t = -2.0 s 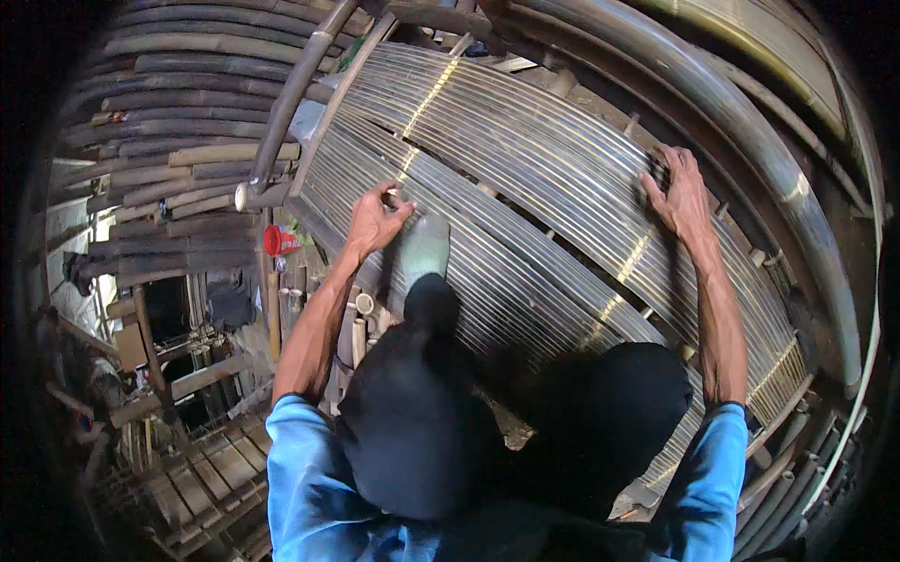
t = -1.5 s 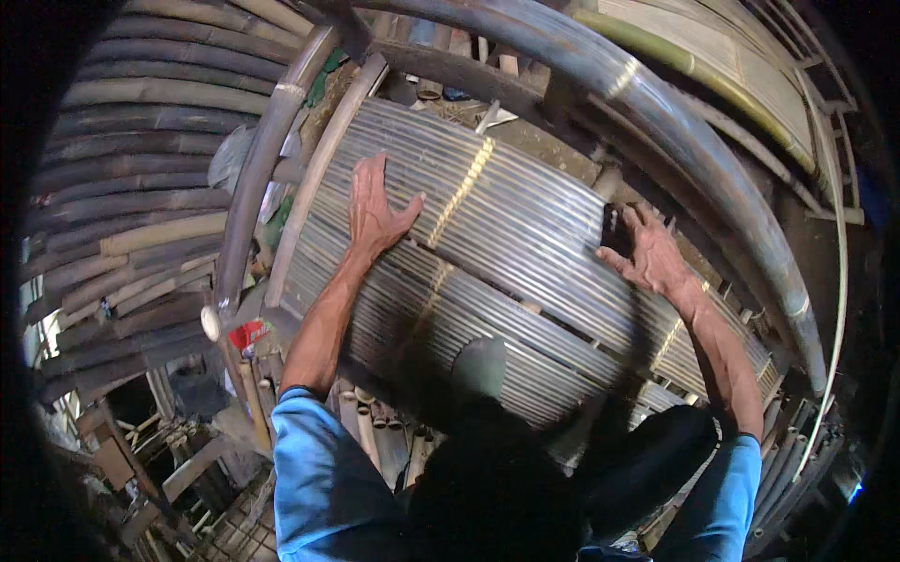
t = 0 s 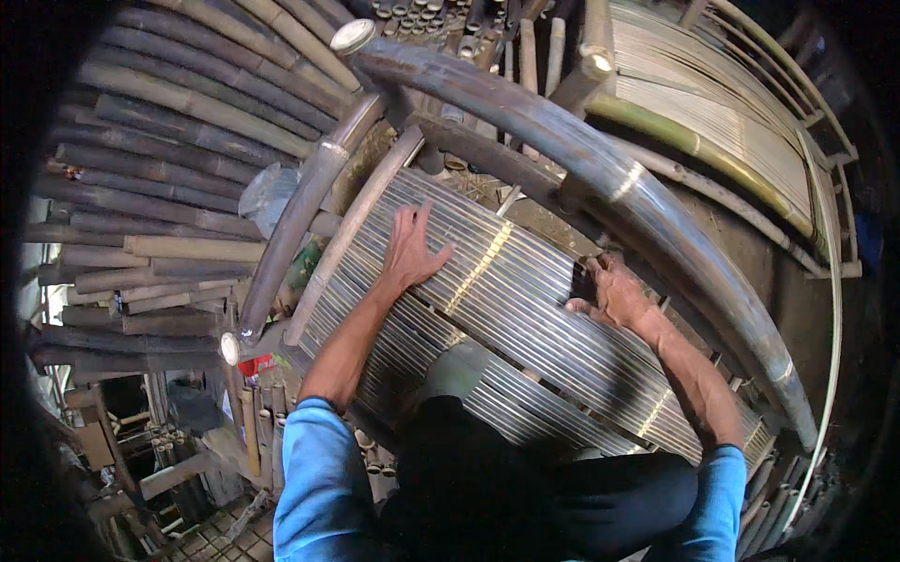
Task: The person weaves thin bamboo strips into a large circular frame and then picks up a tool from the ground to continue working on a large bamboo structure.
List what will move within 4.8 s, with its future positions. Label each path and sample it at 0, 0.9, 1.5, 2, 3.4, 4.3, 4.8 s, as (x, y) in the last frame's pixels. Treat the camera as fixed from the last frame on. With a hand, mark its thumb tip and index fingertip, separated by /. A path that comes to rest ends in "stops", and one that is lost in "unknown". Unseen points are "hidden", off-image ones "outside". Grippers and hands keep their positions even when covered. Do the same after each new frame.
bunch of thin bamboo slats: (588, 281) (586, 257) (570, 230) (568, 213) (568, 213) hidden hidden
left hand: (447, 247)/(426, 203) (474, 207)/(471, 162) (461, 178)/(462, 141) (452, 176)/(453, 145) (415, 147)/(410, 111) (405, 109)/(407, 88) (453, 82)/(454, 66)
right hand: (565, 308)/(589, 263) (547, 275)/(558, 262) (597, 146)/(633, 174) (583, 141)/(624, 168) (567, 170)/(615, 176) (561, 192)/(603, 167) (554, 213)/(585, 170)

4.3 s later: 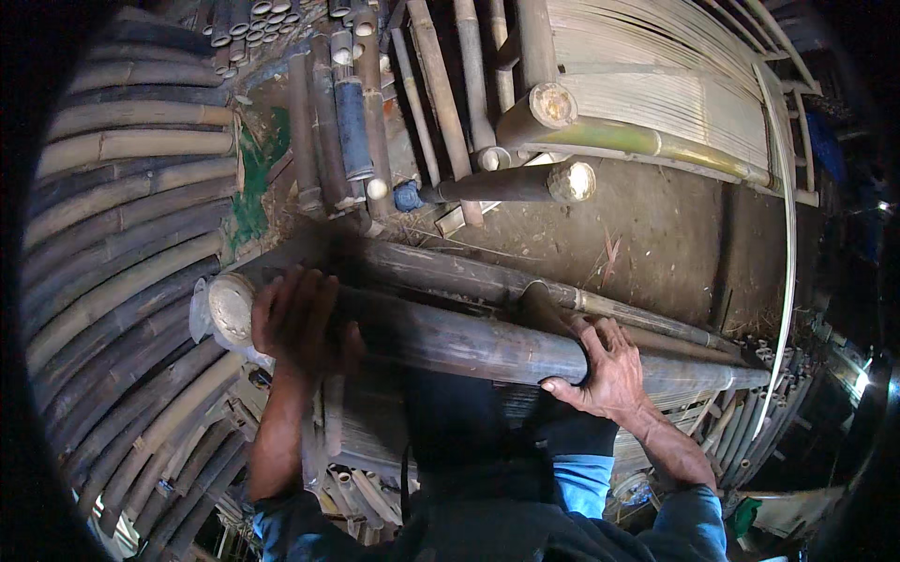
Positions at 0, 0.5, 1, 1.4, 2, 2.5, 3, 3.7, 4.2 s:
left hand: (348, 319)/(330, 282) (393, 288)/(379, 250) (383, 186)/(383, 176) (388, 206)/(387, 197) (384, 204)/(382, 192) (354, 183)/(350, 173) (363, 185)/(358, 175) (385, 199)/(380, 186) (403, 208)/(398, 193)
right hand: (543, 385)/(574, 316) (538, 396)/(557, 321) (559, 411)/(555, 351) (564, 399)/(564, 362) (579, 400)/(564, 378) (580, 406)/(566, 383) (577, 407)/(566, 380) (574, 409)/(568, 379) (569, 405)/(566, 373)

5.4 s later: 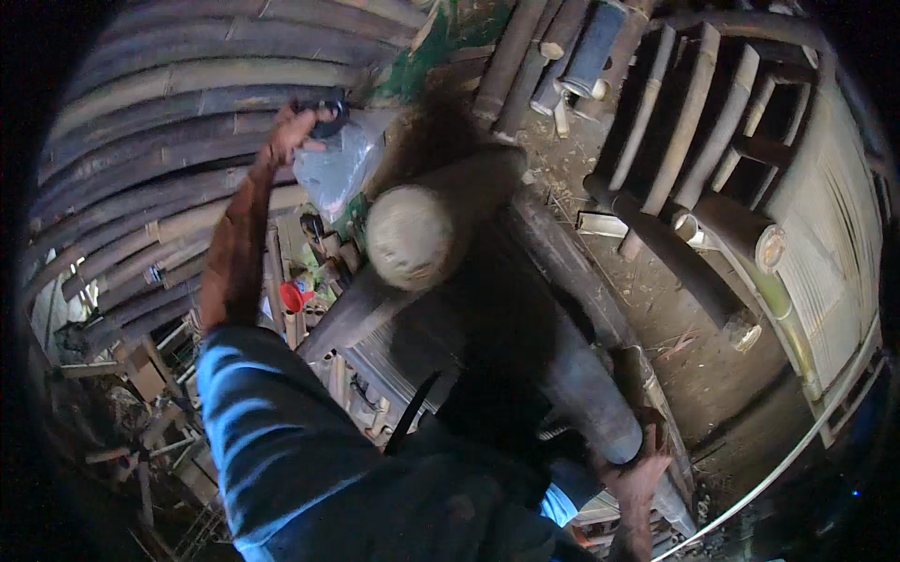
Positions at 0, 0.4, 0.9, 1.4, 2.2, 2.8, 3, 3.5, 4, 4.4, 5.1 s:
short thick bamboo pole: (672, 256) (672, 256) (672, 256) (672, 256) (631, 243) (772, 188) (786, 190) (747, 151) (739, 148) (739, 148) hidden
left hand: (342, 110)/(344, 103) (376, 225)/(372, 226) (388, 213)/(380, 213) (309, 110)/(355, 97) (478, 176)/(481, 142) (477, 184)/(480, 162) (478, 189)/(479, 161) (452, 168)/(465, 147) (471, 147)/(458, 124) (487, 76)/(473, 59) (520, 337)/(525, 331)
right hand: (605, 449)/(639, 417) (605, 443)/(636, 421) (596, 460)/(637, 425) (680, 422)/(740, 374) (632, 259)/(669, 234) unknown

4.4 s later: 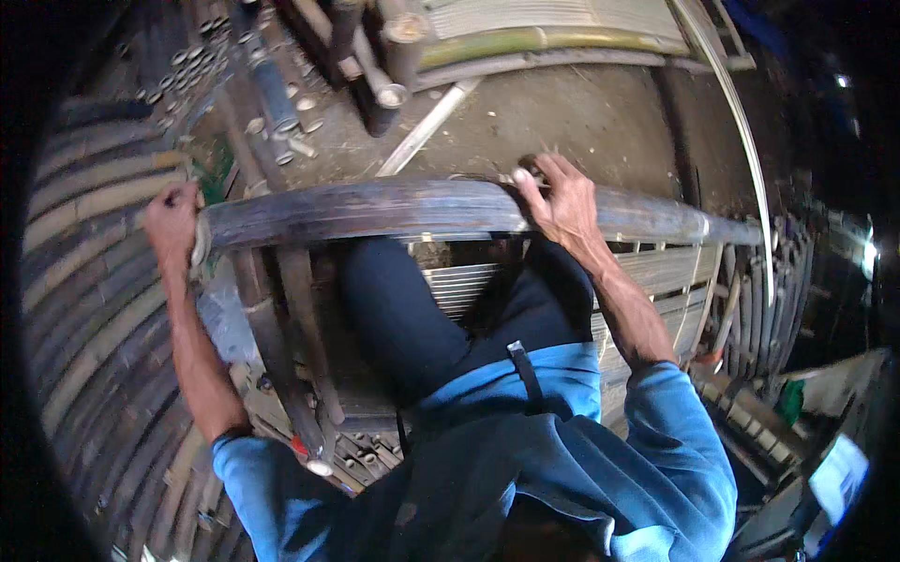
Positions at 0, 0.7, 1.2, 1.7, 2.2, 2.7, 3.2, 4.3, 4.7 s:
bunch of thin bamboo slats: hidden (514, 275) (514, 275) (514, 275) (511, 272) (498, 255) (503, 236) stops
bunch of thin bamboo slats: hidden (507, 306) (507, 306) (507, 306) (507, 306) (507, 306) (510, 303) (498, 265) (498, 265)
left hand: (188, 184)/(183, 186) (380, 276)/(372, 267) (404, 323)/(390, 319) (373, 328)/(348, 323) (374, 268)/(343, 249) (372, 261)/(342, 246) (392, 298)/(363, 285) (389, 291)/(364, 277) (388, 336)/(363, 325)
right hand: (515, 176)/(528, 164) (560, 266)/(565, 252) (557, 274)/(568, 256) (493, 267)/(506, 232) (521, 276)/(548, 258) (542, 264)/(554, 253) (535, 315)/(548, 289) (520, 328)/(531, 304) (515, 333)/(519, 312)

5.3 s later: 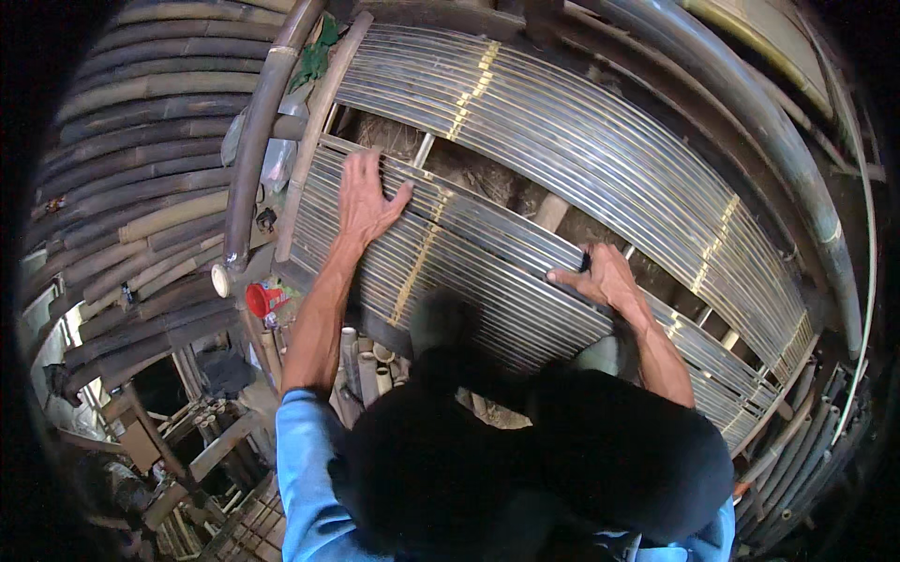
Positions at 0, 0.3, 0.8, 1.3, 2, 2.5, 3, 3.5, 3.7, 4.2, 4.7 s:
narrow bunch of thin bamboo slats: (534, 247) (546, 240) (552, 225) (552, 225) (552, 225) (552, 225) (552, 225) (552, 225) (552, 225) (552, 225) (676, 327)
narrow bunch of a few bamboo slats: (520, 273) (520, 273) (520, 273) (525, 276) (539, 263) (660, 352) (660, 352) (660, 352) (660, 352) (660, 352) (668, 357)
left hand: (406, 182)/(380, 147) (435, 143)/(402, 104) (411, 156)/(383, 127) (416, 216)/(401, 186) (422, 189)/(404, 152) (491, 161)/(489, 128) (595, 255)/(611, 226) (595, 284)/(615, 252) (595, 292)/(623, 262) (616, 296)/(629, 263) (622, 298)/(606, 264)
right hand: (554, 277)/(573, 263) (578, 276)/(600, 263) (593, 290)/(607, 292) (545, 316)/(579, 304) (556, 304)/(577, 285) (653, 324)/(679, 311) (716, 363)/(727, 370) (768, 369)/(761, 383) (779, 366)/(771, 375) (777, 348)/(775, 365) (740, 361)/(750, 372)

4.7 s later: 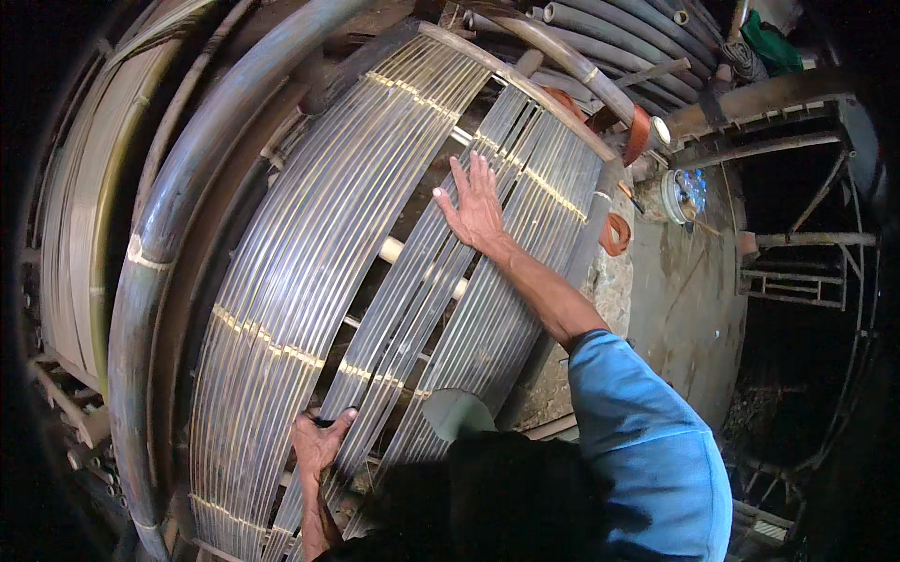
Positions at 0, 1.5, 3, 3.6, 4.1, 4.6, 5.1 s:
left hand: (348, 415)/(326, 420) (336, 418)/(324, 432) (315, 443)/(311, 459) (316, 441)/(312, 457) (314, 435)/(300, 433) (356, 418)/(329, 409) (372, 425)/(343, 417)
right hand: (433, 194)/(457, 158) (445, 175)/(479, 140) unknown

